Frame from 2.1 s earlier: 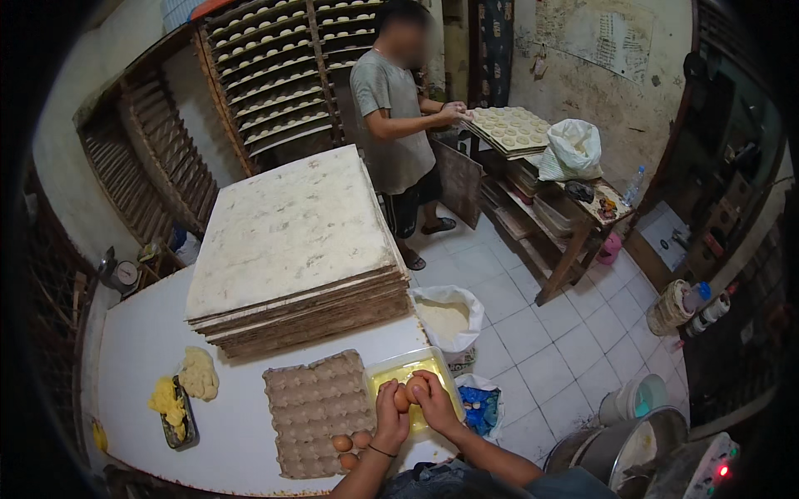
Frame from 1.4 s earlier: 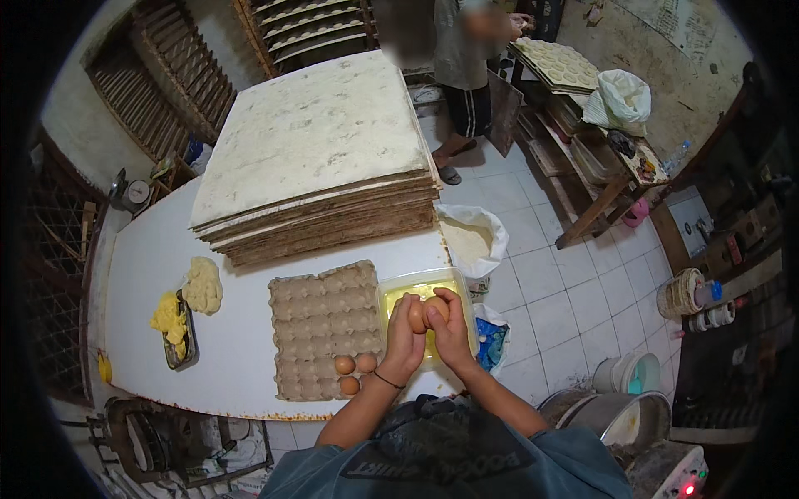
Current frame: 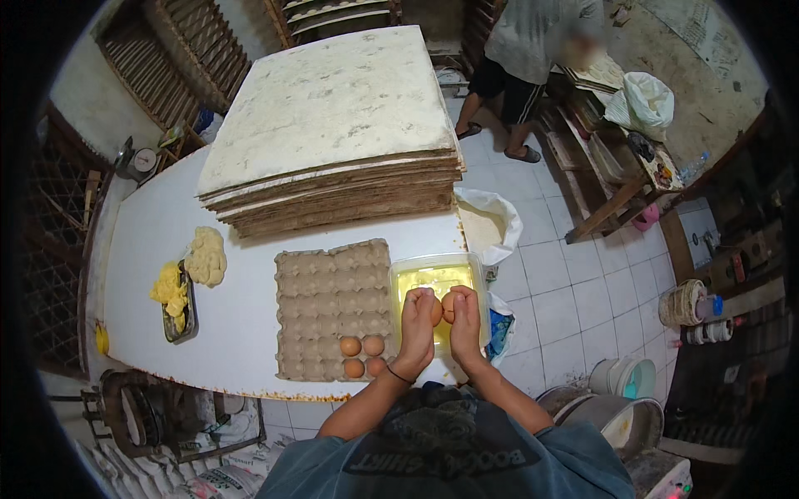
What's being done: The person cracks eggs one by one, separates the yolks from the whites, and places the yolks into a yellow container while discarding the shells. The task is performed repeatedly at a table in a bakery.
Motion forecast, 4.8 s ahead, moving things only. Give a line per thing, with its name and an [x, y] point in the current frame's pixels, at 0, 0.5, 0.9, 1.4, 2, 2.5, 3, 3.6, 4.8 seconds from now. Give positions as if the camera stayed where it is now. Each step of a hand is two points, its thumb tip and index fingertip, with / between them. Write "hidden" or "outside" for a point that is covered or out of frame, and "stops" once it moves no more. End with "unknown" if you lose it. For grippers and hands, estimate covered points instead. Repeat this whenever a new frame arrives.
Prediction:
brown egg: [433, 309] [423, 310] [407, 316] [338, 342] [330, 348] stops
left hand: [423, 294]/[429, 293] [416, 292]/[422, 291] [401, 305]/[404, 301] [354, 343]/[334, 333] [440, 326]/[436, 305] [444, 327]/[444, 307] [444, 324]/[444, 303] [442, 321]/[443, 301] [437, 305]/[436, 280]
right hand: [460, 295]/[451, 291] [475, 291]/[459, 289] [480, 289]/[468, 288] [461, 314]/[464, 298] [445, 327]/[443, 303] [450, 325]/[445, 305] [446, 319]/[445, 303] [452, 317]/[452, 302] [462, 305]/[452, 288]

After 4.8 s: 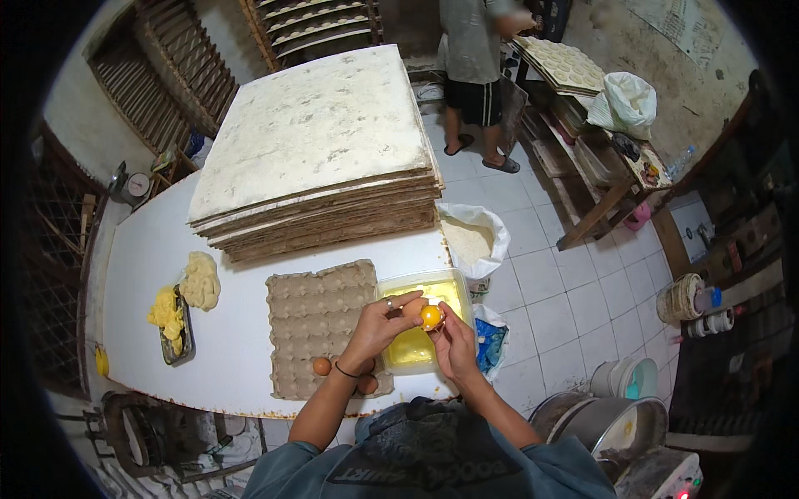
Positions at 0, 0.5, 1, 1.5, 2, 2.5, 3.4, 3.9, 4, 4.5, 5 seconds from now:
brown egg: [427, 314] [425, 309] [441, 306] [445, 302] [442, 306] [432, 314] [409, 324] [400, 329] [404, 330] [413, 328] [430, 319]
left hand: [421, 320]/[420, 295] [406, 311]/[405, 290] [409, 329]/[407, 308] [409, 324]/[407, 305] [416, 330]/[409, 304] [429, 338]/[421, 312] [417, 340]/[403, 316] [408, 345]/[397, 317] [411, 345]/[401, 317] [416, 341]/[410, 313] [410, 338]/[404, 313]
right hand: [447, 319]/[437, 303] [448, 310]/[438, 297] [461, 304]/[452, 290] [465, 302]/[457, 287] [460, 307]/[453, 291] [451, 311]/[444, 298] [447, 315]/[441, 298] [450, 314]/[444, 295] [448, 312]/[442, 295] [442, 321]/[433, 306] [449, 317]/[437, 302]

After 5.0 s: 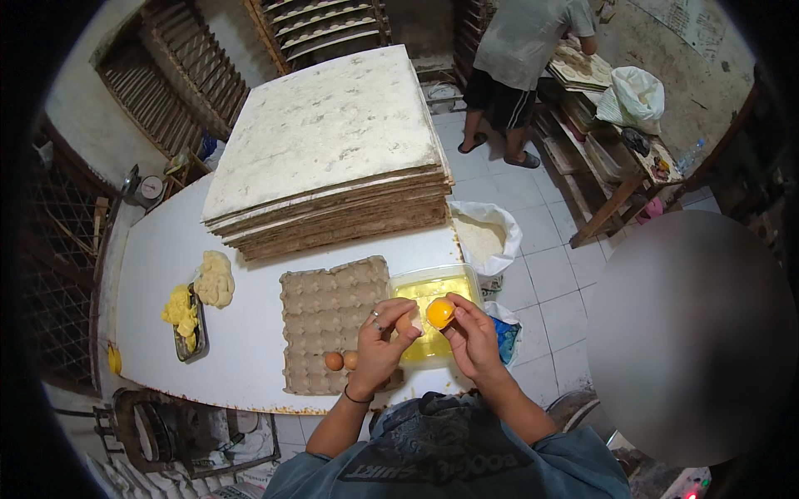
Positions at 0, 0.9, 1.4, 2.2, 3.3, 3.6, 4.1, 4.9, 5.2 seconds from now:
brown egg: [439, 312] [606, 375] [657, 434] hidden hidden hidden hidden hidden hidden
brown egg: [333, 361] [333, 361] [333, 361] [333, 361] [331, 365] [317, 357] [404, 324] [421, 328] [424, 329]
light brown egg: [351, 359] [351, 359] [351, 359] [351, 359] [351, 358] [351, 354] [455, 324] [453, 328] [449, 328]
left hand: [420, 331]/[413, 306] [453, 354]/[456, 342] [528, 358]/[527, 348] [482, 355]/[482, 334] [338, 372]/[335, 358] [322, 365]/[316, 345] [401, 306]/[406, 309] [409, 309]/[424, 311] [411, 310]/[425, 312]
right hand: [458, 310]/[446, 296] [622, 383]/[619, 365] [662, 433]/[662, 430] [566, 354]/[561, 356] [349, 366]/[347, 361] [354, 364]/[340, 345] [455, 321]/[456, 308] [461, 321]/[464, 309] [444, 324]/[451, 312]

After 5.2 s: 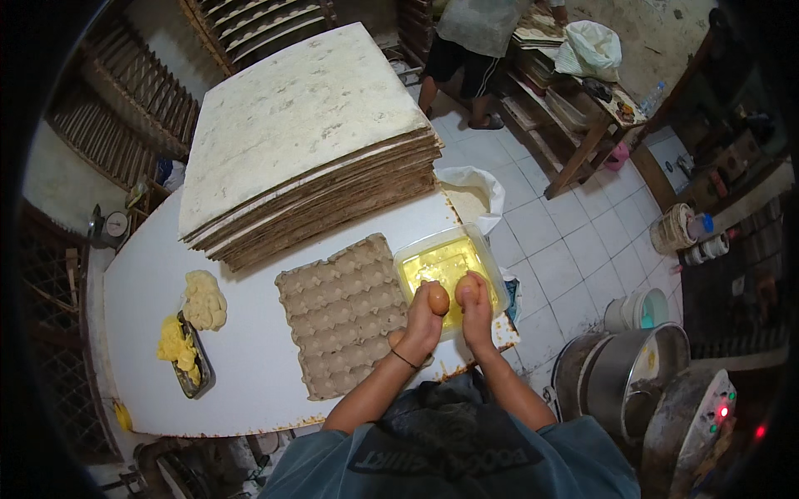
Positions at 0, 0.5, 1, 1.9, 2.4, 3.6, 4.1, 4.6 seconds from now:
brown egg: [438, 299] [437, 300] [438, 303] [436, 301] [441, 300] [413, 314] [320, 353] [371, 328]
light brown egg: [467, 291] [458, 295] [463, 297] [472, 294] [474, 299] [468, 295] [372, 340] hidden
left hand: [422, 283]/[435, 282] [428, 279]/[434, 283] [431, 281]/[439, 283] [430, 288]/[438, 284] [431, 284]/[440, 282] [402, 295]/[413, 298] [299, 339]/[313, 338] [348, 321]/[361, 312]
right hand: [462, 288]/[464, 275] [451, 299]/[462, 277] [459, 301]/[469, 279] [465, 302]/[475, 280] [463, 307]/[479, 281] [468, 298]/[469, 279] [376, 348]/[367, 327] [402, 324]/[400, 314]

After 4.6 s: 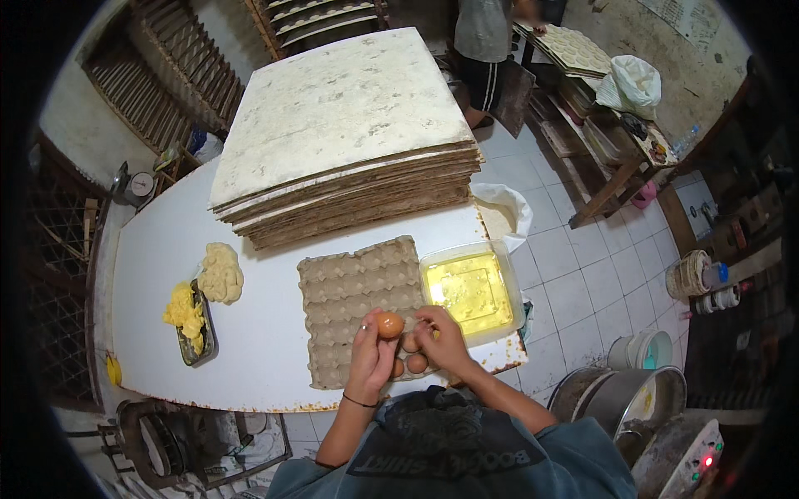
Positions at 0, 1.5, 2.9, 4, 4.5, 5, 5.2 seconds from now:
brown egg: [388, 326] [469, 307] [472, 304] [478, 292] stops
left hand: [368, 316]/[381, 308] [467, 309]/[469, 297] [462, 300]/[470, 292] [462, 290]/[465, 274] [451, 288]/[456, 272] [453, 302]/[456, 278] [457, 314]/[457, 285]
right hand: [419, 327]/[419, 316] [477, 315]/[475, 294] [488, 310]/[481, 291] [483, 306]/[490, 287] [484, 304]/[494, 283] stops

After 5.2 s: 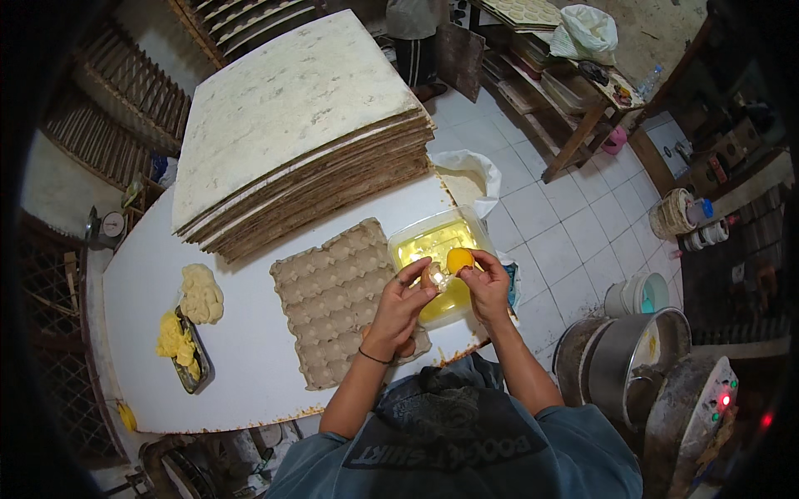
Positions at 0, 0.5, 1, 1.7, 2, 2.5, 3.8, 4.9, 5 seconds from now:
brown egg: [457, 262] [466, 255] [473, 254] [463, 262] [457, 264] [449, 268] [427, 273] [434, 272] [434, 272]
left hand: [433, 290]/[428, 260] [435, 310]/[434, 280] [425, 286]/[435, 268] [437, 289]/[432, 260] [442, 290]/[438, 260] [441, 291]/[437, 261] [423, 291]/[418, 256] [430, 287]/[429, 254] [431, 287]/[429, 252]
right hand: [463, 272]/[469, 251] [470, 267]/[476, 247] [478, 265]/[484, 244] [470, 274]/[476, 249] [468, 277]/[471, 251] [466, 277]/[465, 255] [475, 266]/[461, 248] [458, 283]/[456, 258] [456, 283]/[455, 259]

